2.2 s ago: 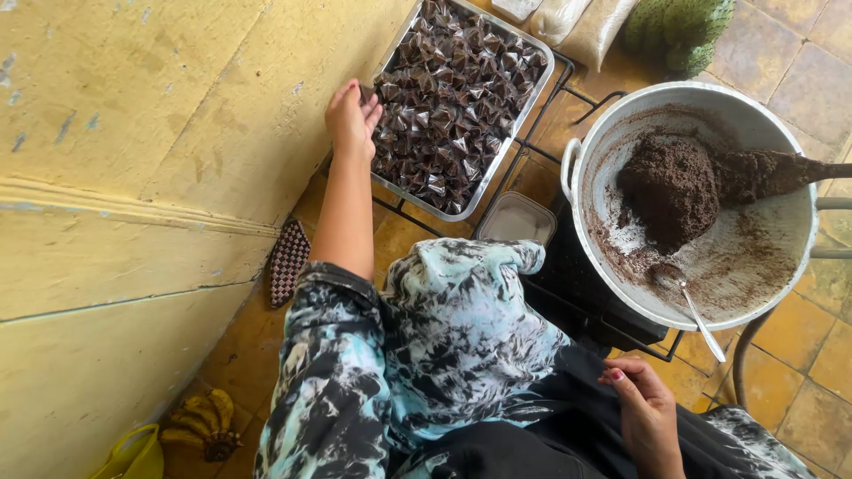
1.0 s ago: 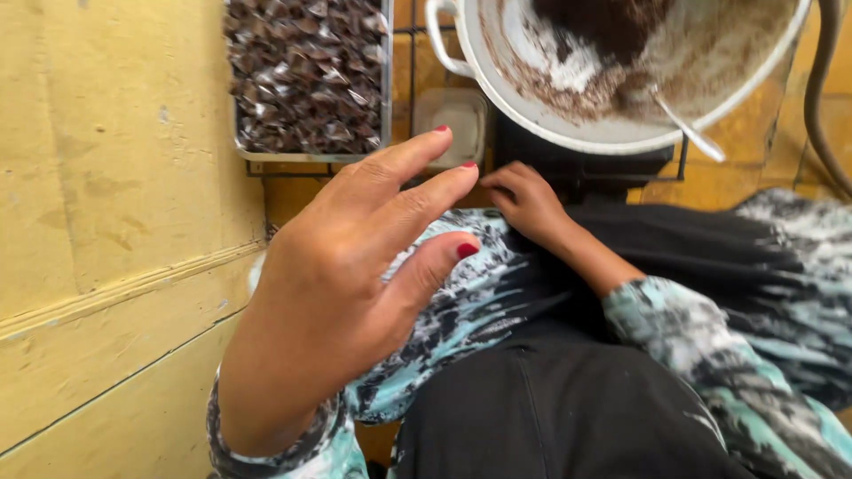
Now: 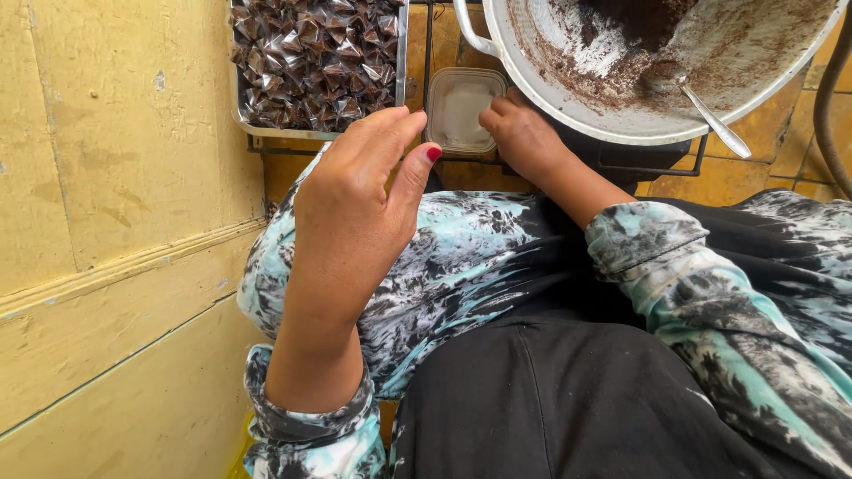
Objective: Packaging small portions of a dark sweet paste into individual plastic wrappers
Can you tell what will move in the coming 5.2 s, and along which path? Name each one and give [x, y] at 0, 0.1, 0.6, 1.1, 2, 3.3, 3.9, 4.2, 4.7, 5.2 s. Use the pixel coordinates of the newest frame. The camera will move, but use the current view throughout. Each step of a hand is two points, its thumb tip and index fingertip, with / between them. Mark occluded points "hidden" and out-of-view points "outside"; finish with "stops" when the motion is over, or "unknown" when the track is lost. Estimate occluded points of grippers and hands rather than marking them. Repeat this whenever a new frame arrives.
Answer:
metal spoon: [695, 102] [695, 102] [695, 102] [695, 102] [695, 102] [710, 99] [679, 86] [691, 44] [644, 33] [644, 27]
clear plastic wrapper for a paste portion: hidden hidden hidden [451, 126] [423, 98] [462, 115] hidden hidden hidden hidden
left hand: [430, 148]/[420, 116] [434, 149]/[424, 117] [442, 142]/[434, 114] [442, 151]/[430, 111] [396, 110]/[414, 94] [451, 124]/[468, 94] [473, 22]/outside [480, 21]/outside [455, 39]/[488, 7] [470, 34]/[498, 4]
right hand: [511, 132]/[493, 128] [491, 120]/[492, 121] [478, 126]/[493, 125] [463, 120]/[465, 129] [483, 121]/[478, 124] [717, 118]/[721, 98] [685, 133]/[685, 115] [699, 43]/[697, 38] [649, 54]/[638, 43] [646, 52]/[633, 39]

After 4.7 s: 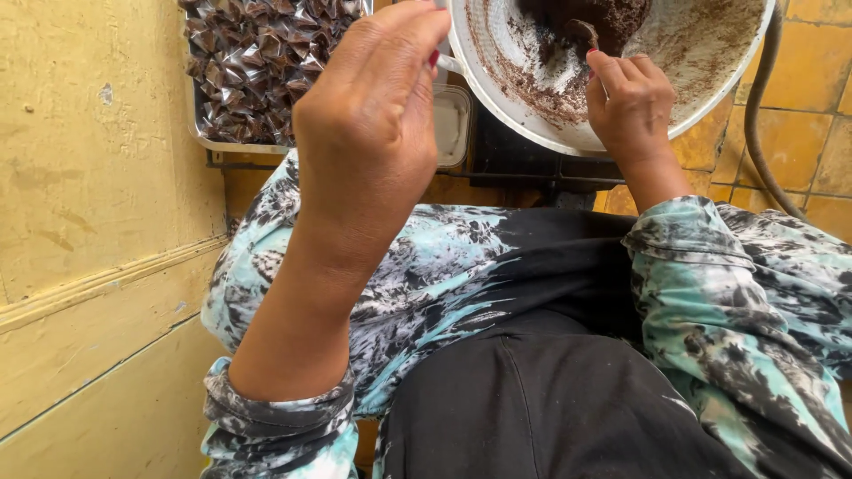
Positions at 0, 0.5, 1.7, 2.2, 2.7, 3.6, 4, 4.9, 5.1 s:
metal spoon: [595, 48] [591, 41] [585, 62] [588, 59] [602, 60] [593, 97] [577, 98] [577, 81] [592, 70]
left hand: [417, 48]/[448, 17] [431, 44]/[457, 15] [433, 51]/[474, 21] [423, 70]/[471, 26] [429, 74]/[478, 31] [426, 76]/[478, 24] [432, 77]/[484, 21] stops
right hand: [601, 68]/[590, 57] [597, 65]/[585, 53] [597, 80]/[591, 73] [607, 74]/[595, 67] [618, 74]/[612, 69] [619, 107]/[607, 99] [583, 121]/[574, 117] [592, 100]/[586, 86] [609, 90]/[604, 80]

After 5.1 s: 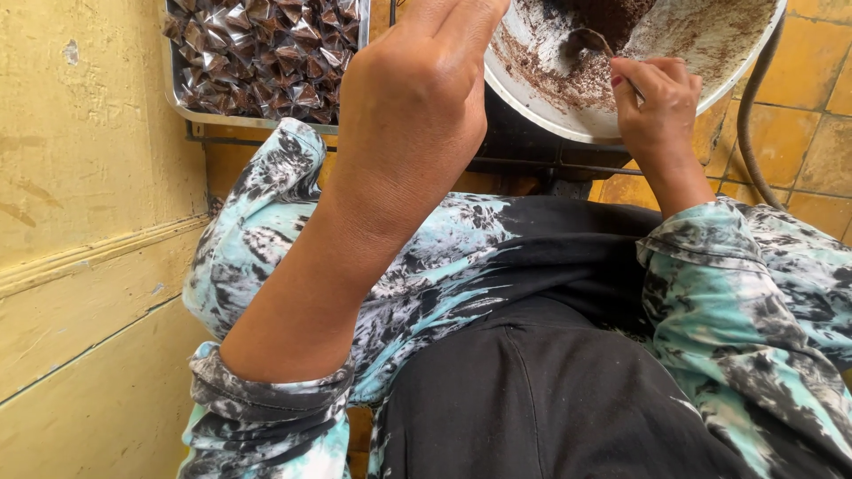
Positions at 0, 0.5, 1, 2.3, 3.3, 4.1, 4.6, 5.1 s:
metal spoon: [607, 52] [606, 76] [675, 42] [602, 116] [640, 87] [654, 94] stops
clear plastic wrapper for a paste portion: hidden hidden [498, 40] [573, 81] [545, 49] [533, 35] [538, 37] [545, 27]
left hand: [450, 54]/outside [445, 58]/outside [510, 42]/[526, 8] [564, 98]/[571, 8] [526, 77]/outside [513, 70]/outside [521, 57]/outside [517, 44]/outside
right hand: [617, 77]/[612, 66] [627, 92]/[616, 84] [666, 118]/[678, 73] [604, 139]/[584, 127] [656, 112]/[657, 105] unknown

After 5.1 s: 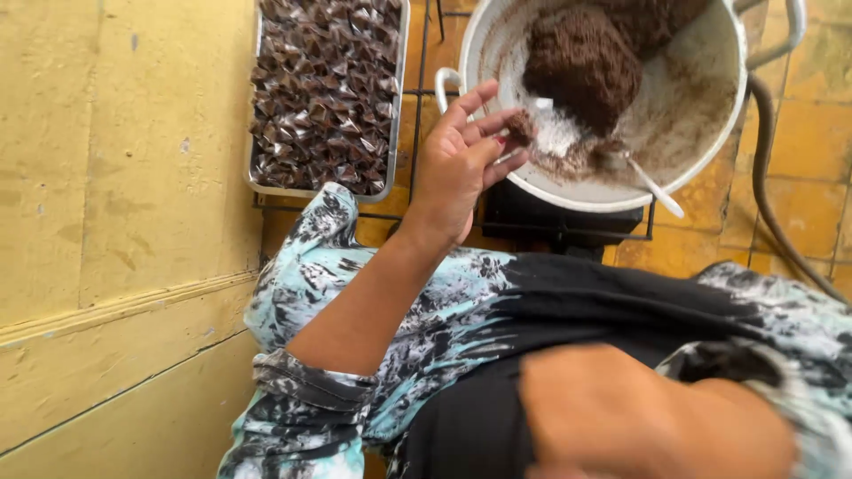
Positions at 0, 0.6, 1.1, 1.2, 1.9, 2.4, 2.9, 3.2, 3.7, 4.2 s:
clear plastic wrapper for a paste portion: [519, 130] [523, 190] [566, 237] [577, 236] [583, 256] [619, 260] [646, 262] [629, 263] [636, 271] [632, 270]
left hand: [498, 142]/[494, 90] [501, 188]/[505, 171] [544, 237]/[548, 222] [554, 236]/[557, 221] [566, 244]/[569, 240] [622, 276]/[624, 243] [632, 261]/[637, 240] [621, 268]/[625, 245] [621, 274]/[632, 257] [621, 270]/[629, 254]
right hand: [505, 441]/[540, 441] [567, 241]/[561, 227] [593, 267]/[589, 237] [601, 266]/[598, 237] [611, 265]/[597, 244] [652, 268]/[645, 245] [659, 278]/[669, 277] [655, 281]/[673, 270] [668, 274]/[626, 227] [661, 264]/[614, 215]

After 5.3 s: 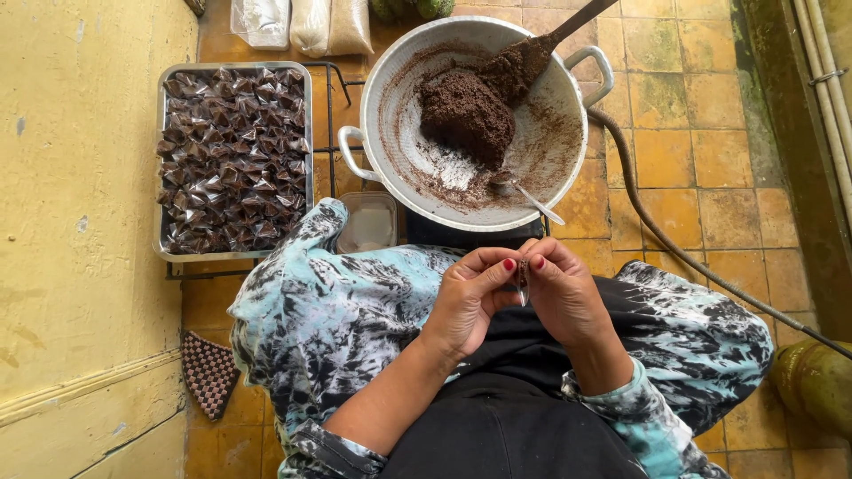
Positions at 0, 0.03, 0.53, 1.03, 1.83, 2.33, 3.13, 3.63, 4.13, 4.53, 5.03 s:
clear plastic wrapper for a paste portion: [522, 275] [522, 275] [516, 260] [513, 252] [510, 254] stops
left hand: [512, 261]/[517, 254] [512, 261]/[517, 254] [502, 251]/[504, 245] [502, 251]/[503, 238] [504, 258]/[504, 243] [488, 249]/[488, 236] [501, 261]/[498, 245] [499, 259]/[500, 246] [500, 263]/[497, 248] stops
right hand: [534, 254]/[529, 260] [536, 252]/[530, 260] [530, 260]/[526, 235] [528, 259]/[522, 240] [525, 253]/[520, 242] [525, 244]/[512, 243] [523, 257]/[515, 251] [545, 246]/[515, 233] [520, 257]/[515, 251] stops

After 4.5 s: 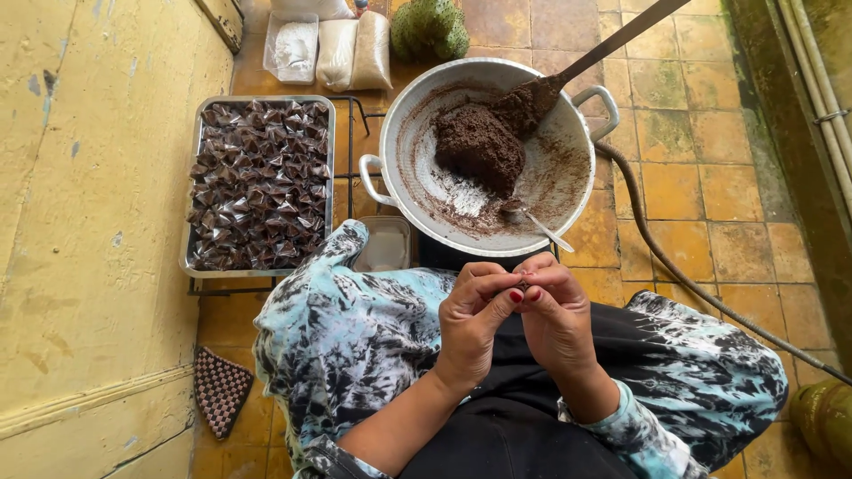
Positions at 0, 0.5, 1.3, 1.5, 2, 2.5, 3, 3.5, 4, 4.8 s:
clear plastic wrapper for a paste portion: [523, 286] [522, 286] [524, 284] [522, 285] [140, 268] [206, 150] hidden hidden hidden hidden
left hand: [516, 290]/[514, 275] [515, 290]/[514, 275] [516, 295]/[512, 278] [514, 296]/[510, 280] [161, 282]/[146, 259] [201, 150]/[193, 148] [284, 246]/[340, 253] [196, 298]/[228, 293] [436, 369]/[428, 369] [409, 304]/[409, 298]
right hand: [531, 285]/[526, 279] [528, 287]/[527, 282] [539, 289]/[536, 280] [535, 291]/[535, 284] [588, 273]/[574, 263] [610, 277]/[600, 269] [502, 308]/[495, 297] [449, 335]/[439, 328] [428, 277]/[411, 273] [402, 251]/[400, 251]

